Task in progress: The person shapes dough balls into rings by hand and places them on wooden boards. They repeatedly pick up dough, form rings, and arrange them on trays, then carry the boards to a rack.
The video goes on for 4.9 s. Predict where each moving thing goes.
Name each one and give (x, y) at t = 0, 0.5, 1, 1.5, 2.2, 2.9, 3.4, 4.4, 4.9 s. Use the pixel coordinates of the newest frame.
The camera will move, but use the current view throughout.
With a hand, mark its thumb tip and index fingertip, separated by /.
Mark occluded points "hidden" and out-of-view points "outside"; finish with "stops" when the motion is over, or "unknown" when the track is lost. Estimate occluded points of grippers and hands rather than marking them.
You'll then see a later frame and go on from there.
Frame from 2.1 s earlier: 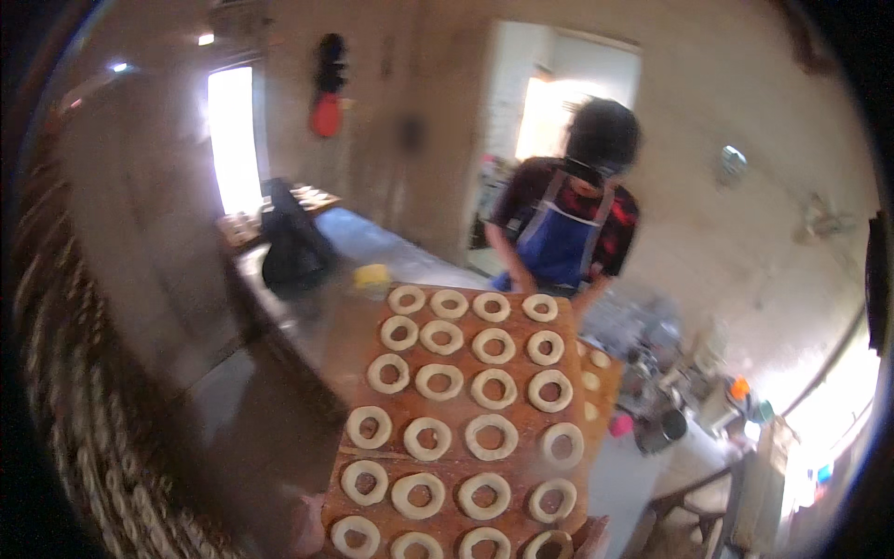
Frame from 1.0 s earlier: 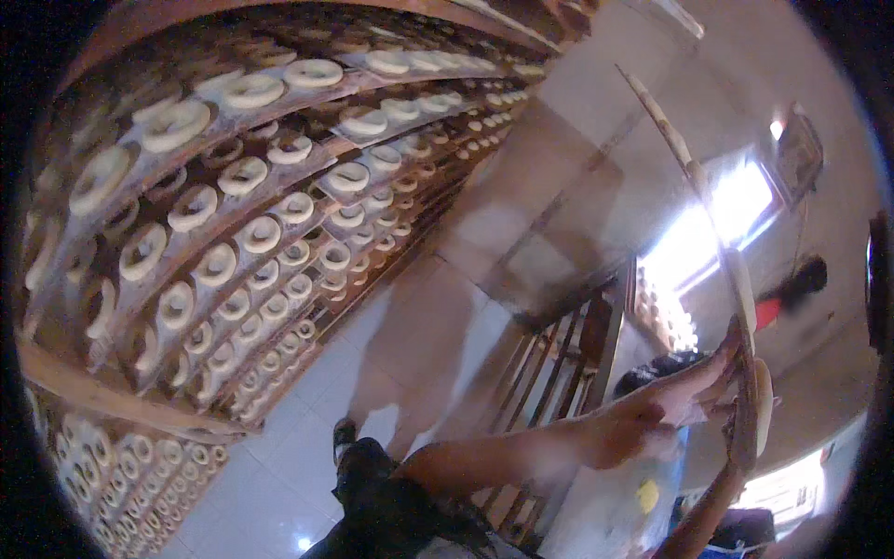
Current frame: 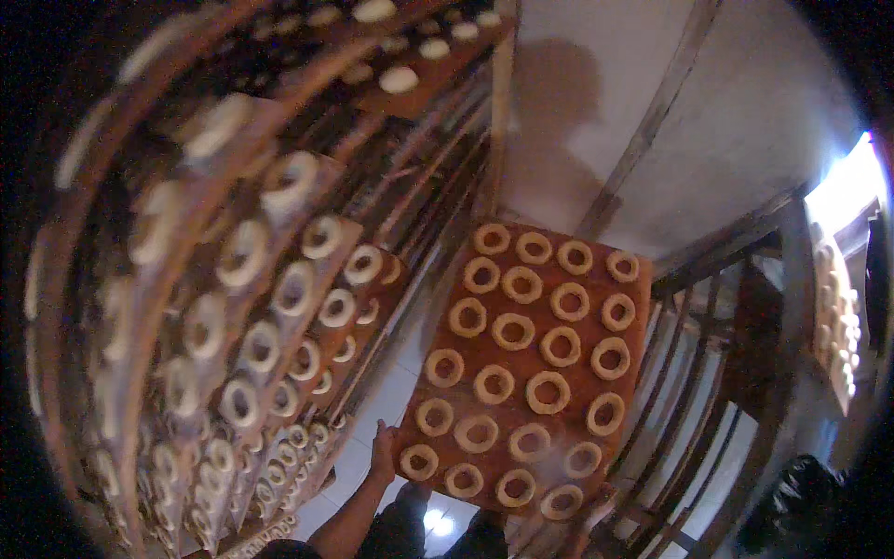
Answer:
wooden board of dough rings: (520, 366) (472, 342) (403, 319) (361, 350) (340, 357) hidden hidden hidden hidden
left hand: (381, 421)/(402, 424) (386, 432)/(403, 434) (395, 427)/(393, 433) (372, 454)/(369, 450) (351, 454)/(354, 442) (493, 342)/(491, 337) (511, 467)/(512, 463) unknown
right hand: (616, 482)/(598, 480) (581, 419)/(574, 428) (478, 299)/(483, 295) (410, 315)/(409, 313) (388, 336)/(388, 321) (625, 399)/(623, 396) outside unknown

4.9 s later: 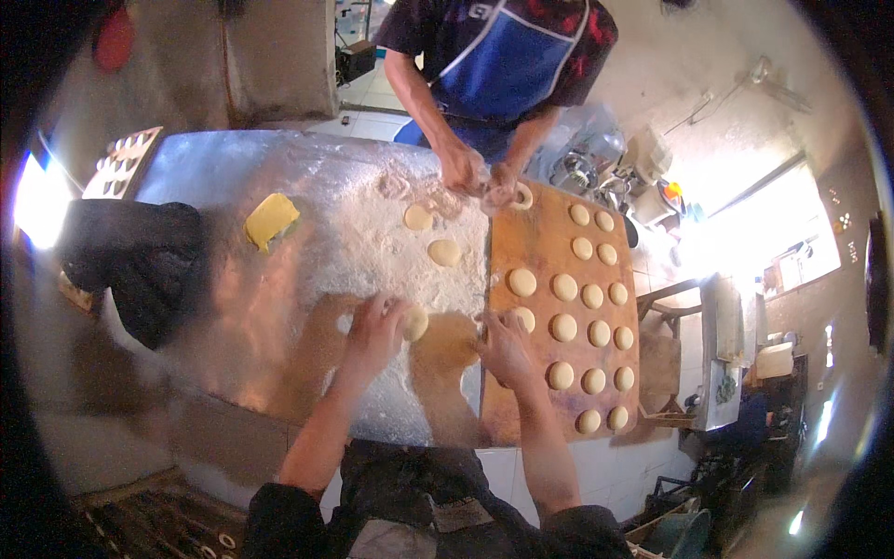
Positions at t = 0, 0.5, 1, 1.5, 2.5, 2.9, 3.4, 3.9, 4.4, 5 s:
pale dough piece: (485, 330) (457, 349) (432, 362) (443, 386) (551, 425) (557, 422) (504, 416) stops
dough ball: (515, 376) (515, 376) (515, 376) (515, 376) (515, 376) (515, 376) (515, 376) (514, 372) (420, 285) (405, 282)
pale dough piece: (560, 375) (560, 375) (560, 375) (560, 375) (560, 375) (560, 375) (560, 375) (551, 374) (475, 318) (439, 329)
left hand: (401, 318)/(402, 302) (450, 355)/(447, 346) (421, 366)/(428, 341) (414, 358)/(424, 338) (552, 400)/(548, 397) (527, 397)/(526, 392) (494, 410)/(473, 380) (520, 375)/(508, 363) (417, 285)/(415, 269) (446, 336)/(443, 332)
right hand: (473, 337)/(485, 324) (457, 357)/(476, 337) (434, 354)/(455, 321) (479, 368)/(475, 342) (587, 396)/(573, 374) (589, 393)/(567, 368) (513, 411)/(535, 379) (550, 371)/(562, 366) (465, 326)/(473, 316) (449, 335)/(463, 318)

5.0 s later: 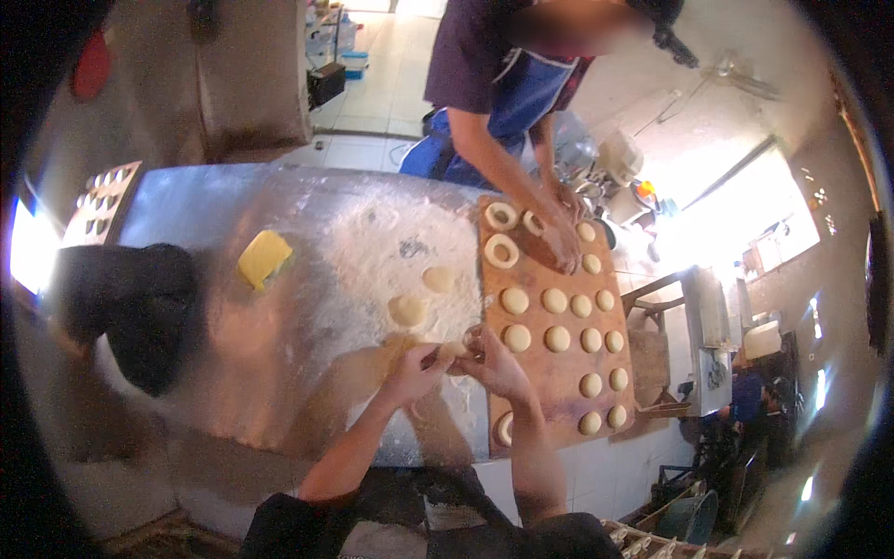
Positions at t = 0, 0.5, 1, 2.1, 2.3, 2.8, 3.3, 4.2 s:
pale dough piece: (447, 355) (444, 362) (503, 399) hidden hidden (571, 409) (546, 416) (536, 387)
left hand: (454, 360)/(449, 356) (433, 362)/(435, 339) (489, 381)/(480, 371) (468, 426)/(460, 427) (496, 414)/(488, 416) (581, 403)/(567, 404) (547, 412)/(533, 399) (543, 376)/(528, 357)
right hand: (456, 359)/(467, 342) (458, 375)/(458, 337) (507, 376)/(492, 355) (604, 445)/(600, 441) (632, 471)/(633, 463) (574, 419)/(559, 399) (585, 396)/(565, 378) (553, 381)/(552, 347)

